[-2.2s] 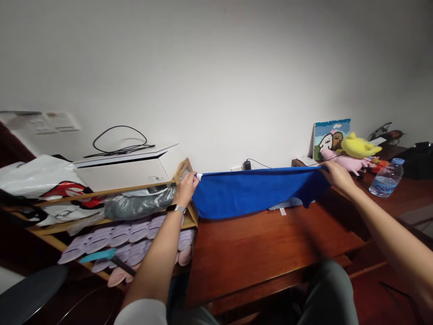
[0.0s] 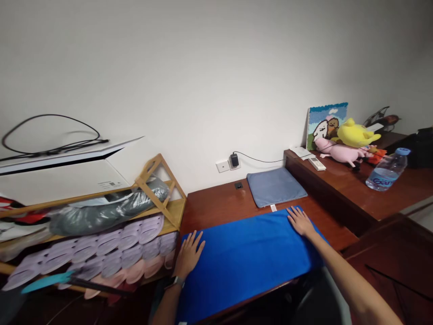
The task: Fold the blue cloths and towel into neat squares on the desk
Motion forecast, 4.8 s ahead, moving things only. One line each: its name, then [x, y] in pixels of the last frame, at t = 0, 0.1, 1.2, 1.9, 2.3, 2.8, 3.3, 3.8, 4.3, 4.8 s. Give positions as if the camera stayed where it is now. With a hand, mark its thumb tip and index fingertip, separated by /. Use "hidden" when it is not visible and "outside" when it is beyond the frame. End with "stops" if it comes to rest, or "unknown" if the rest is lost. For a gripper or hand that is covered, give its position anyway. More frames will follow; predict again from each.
left hand: [202, 245]/[202, 233] [202, 241]/[201, 231] [197, 244]/[193, 232] [196, 242]/[194, 232] [196, 242]/[194, 232] [196, 241]/[194, 230] [195, 244]/[195, 233] [196, 279]/[197, 261] [194, 277]/[196, 260] [203, 241]/[202, 229]
right hand: [289, 216]/[288, 209] [288, 215]/[287, 207] [271, 221]/[271, 211] [292, 211]/[293, 203] [219, 238]/[219, 226] [294, 214]/[296, 206] [276, 220]/[277, 211] [233, 263]/[233, 246] [317, 237]/[315, 225] [256, 224]/[255, 214]

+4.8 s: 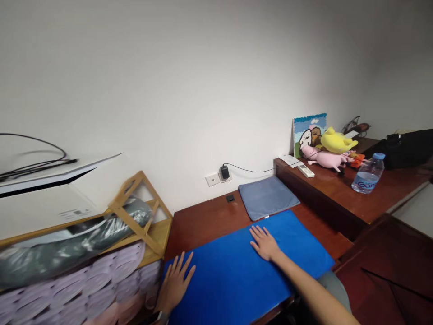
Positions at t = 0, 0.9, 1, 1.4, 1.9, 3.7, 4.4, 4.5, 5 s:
bright blue towel: [250, 271] [250, 271] [250, 271] [250, 271] [250, 271] [242, 287] [202, 316] [202, 318] [206, 316]
left hand: [194, 267]/[192, 252] [194, 266]/[191, 252] [194, 266]/[191, 252] [193, 266]/[190, 252] [191, 265]/[190, 252] [287, 280]/[283, 277] outside outside outside
right hand: [252, 239]/[251, 227] [222, 255]/[221, 240] [211, 267]/[210, 251] [289, 221]/[288, 212] [293, 219]/[291, 211] [261, 205]/[262, 210] [171, 271]/[166, 271] [171, 271]/[168, 272] [188, 259]/[186, 258]

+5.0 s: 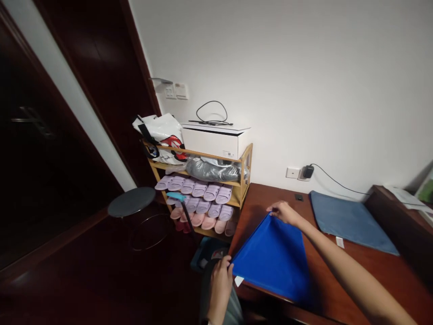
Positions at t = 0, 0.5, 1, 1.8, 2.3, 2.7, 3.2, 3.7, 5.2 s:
bright blue towel: [277, 257] [313, 243] [346, 272] [341, 262] [293, 253] [289, 253] [295, 256] [296, 261] [296, 259]
left hand: [229, 264]/[233, 261] [262, 220]/[261, 216] [285, 215]/[275, 211] [282, 201]/[276, 199] [282, 235]/[285, 231] [277, 253]/[275, 239] [287, 239]/[288, 227] [283, 248]/[278, 233] [284, 225]/[282, 216]
right hand: [269, 213]/[266, 212] [365, 220]/[351, 214] [426, 244]/[409, 237] [399, 231]/[387, 226] [306, 240]/[307, 232] [300, 245]/[298, 232] [315, 252]/[321, 244] [318, 241]/[319, 232] [317, 239]/[319, 230]

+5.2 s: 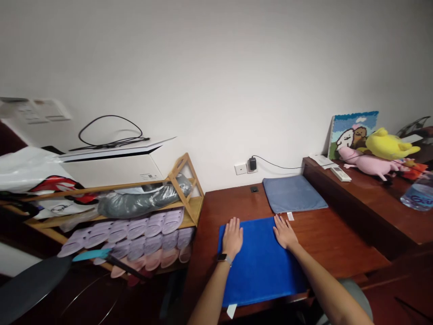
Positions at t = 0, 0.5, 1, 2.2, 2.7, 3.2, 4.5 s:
left hand: [242, 227]/[239, 219] [252, 228]/[250, 218] [234, 228]/[232, 218] [242, 237]/[237, 226] [248, 238]/[246, 226] [266, 244]/[263, 231] [271, 257]/[267, 241]
right hand: [274, 226]/[274, 216] [274, 227]/[274, 216] [274, 226]/[275, 216] [275, 231]/[275, 220] [277, 241]/[278, 229] [278, 241]/[278, 229] [279, 245]/[278, 232]

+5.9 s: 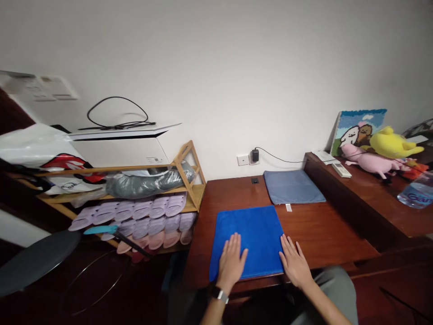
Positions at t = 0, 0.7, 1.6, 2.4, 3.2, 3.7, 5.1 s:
left hand: [245, 250]/[241, 234] [224, 253]/[219, 238] [223, 221]/[218, 213] [275, 227]/[271, 216] [232, 231]/[230, 219] [241, 240]/[237, 227] [234, 232]/[230, 221]
right hand: [279, 252]/[279, 237] [266, 214]/[269, 206] [267, 216]/[269, 207] [273, 226]/[273, 216] [272, 232]/[273, 221] [272, 232]/[274, 221] [274, 240]/[275, 228]

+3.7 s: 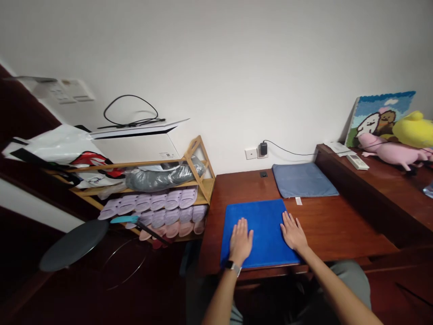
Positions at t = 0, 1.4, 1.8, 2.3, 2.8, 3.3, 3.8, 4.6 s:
left hand: [251, 231]/[247, 218] [244, 223]/[239, 213] [243, 223]/[240, 213] [279, 209]/[276, 201] [243, 212]/[239, 203] [243, 211]/[240, 203] [241, 211]/[241, 202] [231, 211]/[227, 203]
right hand: [281, 224]/[283, 213] [284, 232]/[284, 220] [276, 208]/[277, 199] [276, 210]/[276, 201] [277, 204]/[277, 198] [289, 168]/[304, 148] [275, 208]/[277, 198] [275, 208]/[275, 199]

